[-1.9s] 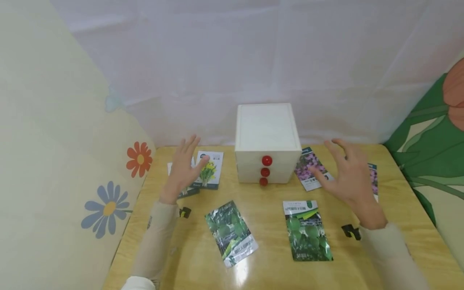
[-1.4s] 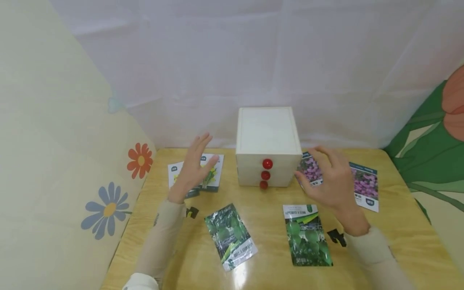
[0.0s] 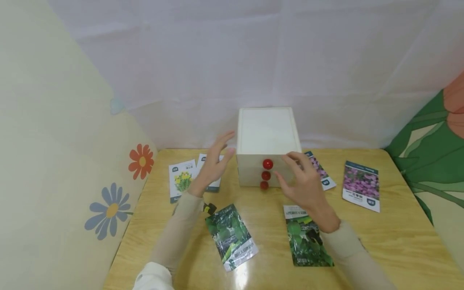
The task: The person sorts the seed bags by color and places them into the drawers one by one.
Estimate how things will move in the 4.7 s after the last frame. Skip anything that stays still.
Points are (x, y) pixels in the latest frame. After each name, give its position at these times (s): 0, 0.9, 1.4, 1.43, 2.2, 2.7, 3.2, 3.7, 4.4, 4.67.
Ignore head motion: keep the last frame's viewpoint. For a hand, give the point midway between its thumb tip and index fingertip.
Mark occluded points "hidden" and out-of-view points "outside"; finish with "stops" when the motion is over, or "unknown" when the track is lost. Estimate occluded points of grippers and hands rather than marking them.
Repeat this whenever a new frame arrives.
white drawer with red knob: (269, 160) (269, 160) (269, 160) (269, 160) (270, 160) (270, 161) (270, 162) (271, 165) (272, 168) (272, 169)
left hand: (236, 140) (242, 142) stops
right hand: (281, 165) (271, 164) (267, 166) (267, 166) (267, 166) (267, 168) (267, 171) (267, 175) (267, 181) (268, 184)

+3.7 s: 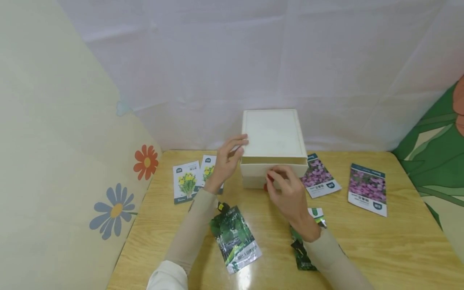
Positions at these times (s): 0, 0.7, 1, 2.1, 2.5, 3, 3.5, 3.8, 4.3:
white drawer with red knob: (274, 166) (274, 169) (275, 171) (275, 176) (275, 177) (275, 178) (276, 180) stops
right hand: (270, 176) (270, 183) (271, 185) (271, 196) (271, 199) (272, 204) (274, 209) (274, 212) (274, 217)

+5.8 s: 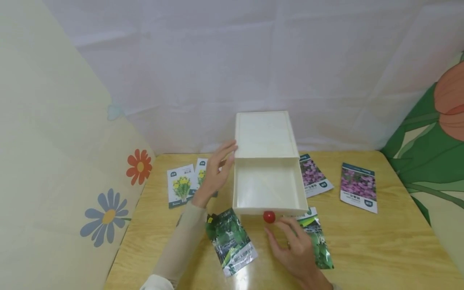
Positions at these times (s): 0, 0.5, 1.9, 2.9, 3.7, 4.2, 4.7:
left hand: (236, 153) (224, 170) (218, 216) (214, 224) (213, 226) stops
right hand: (271, 229) (264, 233) (251, 245) (248, 252) (248, 250) (249, 252) (256, 252)

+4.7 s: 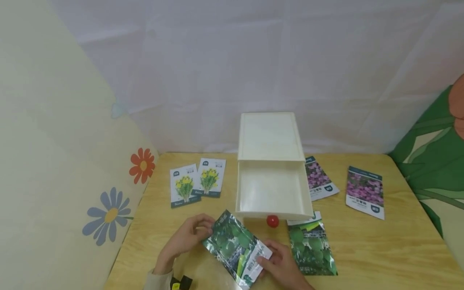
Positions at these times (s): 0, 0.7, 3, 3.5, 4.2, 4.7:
green seed bag: (236, 250) (240, 254) (254, 244) (258, 232) (265, 220) (268, 214)
left hand: (215, 230) (220, 234) (222, 234) (225, 225) (229, 224) (231, 223)
right hand: (258, 256) (267, 254) (294, 252) (302, 245) (309, 232) (310, 224)

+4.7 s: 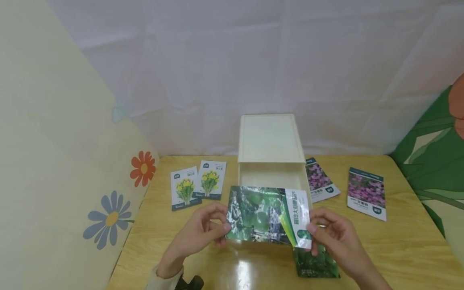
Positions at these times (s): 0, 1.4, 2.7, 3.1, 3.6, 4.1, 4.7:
green seed bag: (269, 216) (272, 191) (273, 179) (273, 176) (272, 174) stops
left hand: (232, 225) (239, 205) (243, 193) (243, 190) (244, 185) (243, 181) (243, 177)
right hand: (312, 226) (313, 203) (311, 190) (309, 185) (308, 182) (308, 176) (308, 172)

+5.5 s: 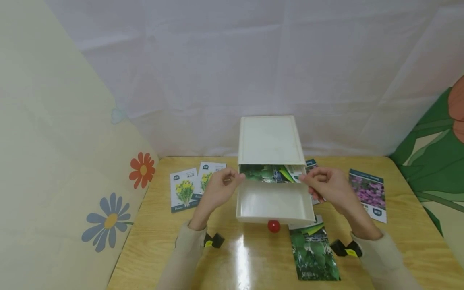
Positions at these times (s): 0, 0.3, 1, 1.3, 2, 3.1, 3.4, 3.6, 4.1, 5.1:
left hand: (244, 179) (244, 180) (238, 185) (233, 192) (241, 213) (276, 255) (285, 264) (287, 267) (295, 268) (299, 264)
right hand: (306, 180) (307, 179) (317, 183) (319, 186) (315, 199) (316, 217) (314, 220) stops

